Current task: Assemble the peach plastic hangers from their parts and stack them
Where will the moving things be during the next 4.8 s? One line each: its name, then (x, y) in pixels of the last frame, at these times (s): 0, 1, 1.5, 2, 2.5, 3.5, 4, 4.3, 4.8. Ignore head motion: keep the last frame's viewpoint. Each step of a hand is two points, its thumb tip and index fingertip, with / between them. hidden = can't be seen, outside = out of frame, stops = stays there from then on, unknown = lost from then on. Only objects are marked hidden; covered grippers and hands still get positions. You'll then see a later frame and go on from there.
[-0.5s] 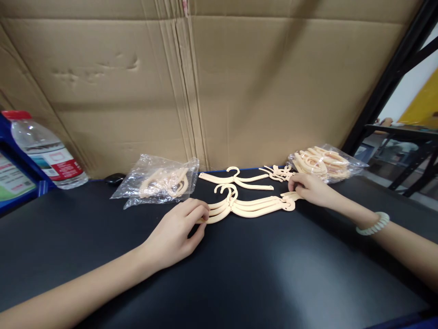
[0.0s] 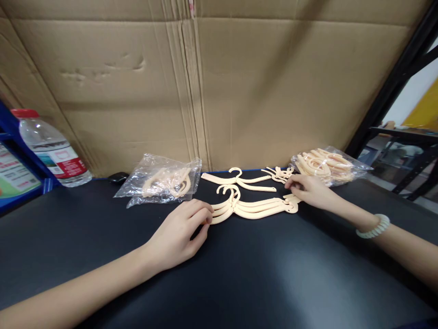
peach plastic hanger: (237, 182) (243, 175) (240, 200) (234, 194) (235, 194) (230, 190) stops
curved peach hanger end piece: hidden hidden (316, 186) (314, 187) (306, 182) (292, 175) (295, 176) (295, 162) (292, 171)
left hand: (205, 223)/(211, 228) (203, 210)/(207, 188) (203, 213)/(210, 211) (202, 209)/(206, 209) stops
right hand: (294, 189)/(287, 190) (281, 187)/(291, 189) (301, 171)/(299, 173) (316, 187)/(320, 190) (312, 187)/(318, 192) (306, 161)/(299, 161) (295, 171)/(288, 176) (289, 181)/(291, 177) (288, 183)/(296, 192)

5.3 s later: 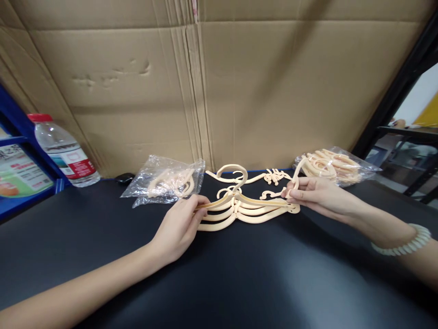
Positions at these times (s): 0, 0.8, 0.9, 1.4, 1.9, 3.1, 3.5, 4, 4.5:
peach plastic hanger: (235, 192) (236, 189) (234, 188) (223, 189) (231, 216) (240, 211) stops
curved peach hanger end piece: (297, 175) (297, 175) (298, 174) (293, 177) (302, 224) (304, 212) (305, 212) (305, 213) (299, 210)
left hand: (203, 209)/(207, 209) (206, 210)/(209, 209) (208, 212)/(211, 209) (207, 214)/(210, 210) (208, 228)/(209, 225) (215, 234)/(228, 229) (217, 243)/(223, 252) (216, 234)/(218, 241) (212, 228)/(212, 235)
right hand: (287, 193)/(289, 192) (284, 194)/(291, 196) (285, 192)/(291, 194) (280, 192)/(278, 193) (308, 164)/(304, 171) (283, 196)/(286, 201) (289, 188)/(294, 195) (287, 192)/(290, 196) (279, 215)/(282, 216)

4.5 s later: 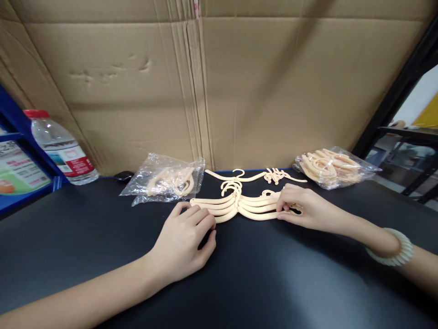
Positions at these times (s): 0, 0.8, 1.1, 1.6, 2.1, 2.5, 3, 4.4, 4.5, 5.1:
peach plastic hanger: (237, 178) (237, 178) (237, 179) (240, 149) (234, 193) (235, 194) (233, 196) (226, 186) (226, 186) (235, 197)
curved peach hanger end piece: (270, 193) (270, 193) (266, 193) (294, 176) (297, 190) (291, 166) (285, 180) (290, 174) (290, 174) (308, 207)
left hand: (212, 227)/(212, 234) (205, 191)/(213, 193) (225, 185)/(227, 176) (225, 163)/(223, 162) (214, 211)/(216, 208) (214, 212)/(220, 207) (214, 210)/(220, 206) (213, 210)/(218, 201) (212, 210)/(218, 200) (214, 214)/(219, 200)
right hand: (279, 214)/(282, 216) (279, 186)/(276, 189) (263, 192)/(262, 195) (282, 160)/(289, 161) (290, 181)/(278, 174) (289, 179)/(284, 184) (282, 195)/(287, 199) (278, 191)/(285, 191) (279, 190)/(284, 187) (325, 155)/(327, 164)

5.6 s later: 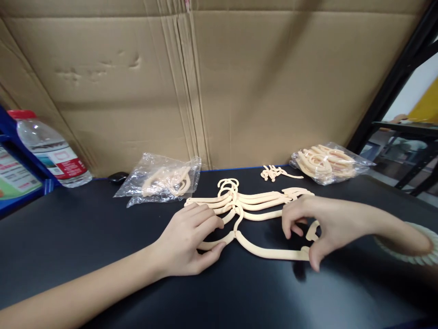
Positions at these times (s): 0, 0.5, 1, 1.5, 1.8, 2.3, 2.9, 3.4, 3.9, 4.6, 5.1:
peach plastic hanger: (237, 210) (237, 210) (238, 206) (251, 190) stops
peach plastic hanger: (235, 233) (236, 212) (239, 211) (252, 194) stops
peach plastic hanger: (236, 205) (236, 205) (238, 202) (250, 187) stops
peach plastic hanger: (235, 199) (235, 199) (238, 198) (249, 183) stops
peach plastic hanger: (235, 195) (235, 195) (238, 192) (247, 179) stops
curved peach hanger end piece: hidden hidden (308, 200) (312, 185) (309, 186) (309, 186) hidden hidden hidden hidden hidden
curved peach hanger end piece: (313, 233) (314, 220) (316, 208) (319, 190) (317, 189) stops
left hand: (219, 238)/(222, 234) (214, 222)/(216, 225) (216, 222)/(224, 222) (212, 221)/(226, 207) (212, 221)/(222, 203) (212, 223)/(225, 213) (213, 222)/(225, 214) (214, 221)/(226, 215) (214, 221)/(225, 218) (215, 225)/(226, 227) (215, 227)/(227, 229)
right hand: (310, 272)/(297, 244) (284, 217)/(296, 213) (267, 219)/(254, 195) (275, 200)/(264, 183) (273, 200)/(262, 184) (272, 204)/(261, 187) (276, 201)/(265, 187) (276, 200)/(265, 186) (275, 199)/(264, 185) (294, 171)/(287, 171) (287, 172)/(286, 175)

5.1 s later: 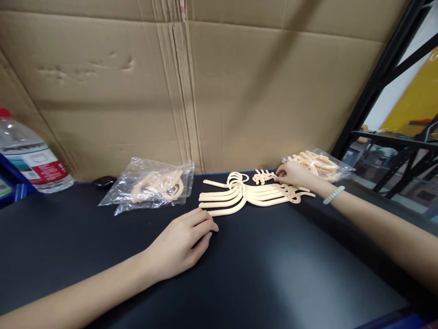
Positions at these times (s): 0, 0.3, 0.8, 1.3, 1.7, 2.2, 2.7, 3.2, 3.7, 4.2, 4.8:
peach plastic hanger: (246, 199) (246, 199) (246, 199) (246, 199) (246, 199) (251, 197) (268, 193) (267, 198) (260, 202) (253, 202) (245, 194)
curved peach hanger end piece: (299, 196) (299, 196) (299, 196) (299, 196) (299, 196) (294, 195) hidden hidden hidden hidden (313, 217)
curved peach hanger end piece: (276, 175) (273, 164) (258, 176) (221, 216) (195, 214) (186, 206) (183, 211) (184, 211) (186, 212) (179, 214) (179, 218)
left hand: (208, 233)/(220, 235) (208, 232)/(220, 233) (209, 233)/(221, 231) (229, 235)/(231, 226) (207, 215)/(205, 225) (205, 213)/(203, 217) (207, 217)/(203, 221) (209, 221)/(204, 226) (208, 224)/(201, 227) (203, 224)/(193, 223) (235, 293)/(246, 269)
right hand: (278, 177)/(277, 180) (274, 168)/(271, 167) (258, 181)/(266, 180) (231, 234)/(226, 225) (256, 213)/(248, 207) (260, 204)/(264, 203) (268, 203)/(270, 207) (269, 205)/(268, 210) (267, 207)/(265, 210) (266, 210)/(263, 213) (259, 205)/(254, 194)

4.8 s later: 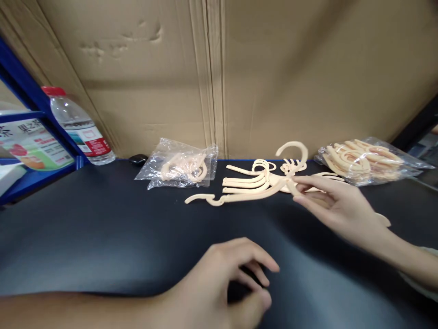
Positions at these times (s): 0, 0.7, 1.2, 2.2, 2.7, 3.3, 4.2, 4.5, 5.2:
peach plastic hanger: (269, 184) (269, 184) (269, 183) (318, 132) (270, 174) (265, 183) stops
peach plastic hanger: (286, 181) (260, 196) (264, 199) stops
curved peach hanger end piece: hidden hidden hidden (334, 166) (339, 182) (346, 202) stops
curved peach hanger end piece: (383, 220) hidden hidden (340, 208) stops
curved peach hanger end piece: (208, 198) (187, 210) stops
curved peach hanger end piece: hidden hidden hidden (293, 165) (293, 165) (293, 165) (290, 156) (283, 210) (258, 231)
left hand: (269, 285)/(282, 264) (255, 274)/(262, 232) (256, 276)/(269, 243) (256, 279)/(270, 246) (255, 279)/(270, 248) (253, 277)/(271, 238) (258, 276)/(279, 250) (267, 227)/(271, 225) (267, 234)/(265, 239)
right hand: (295, 195)/(289, 183) (290, 209)/(285, 213) (297, 193)/(292, 194) (322, 159)/(323, 154) (295, 190)/(289, 190) (301, 169)/(297, 172) (291, 150)/(288, 157) (287, 206)/(280, 212) (272, 248)/(267, 247)

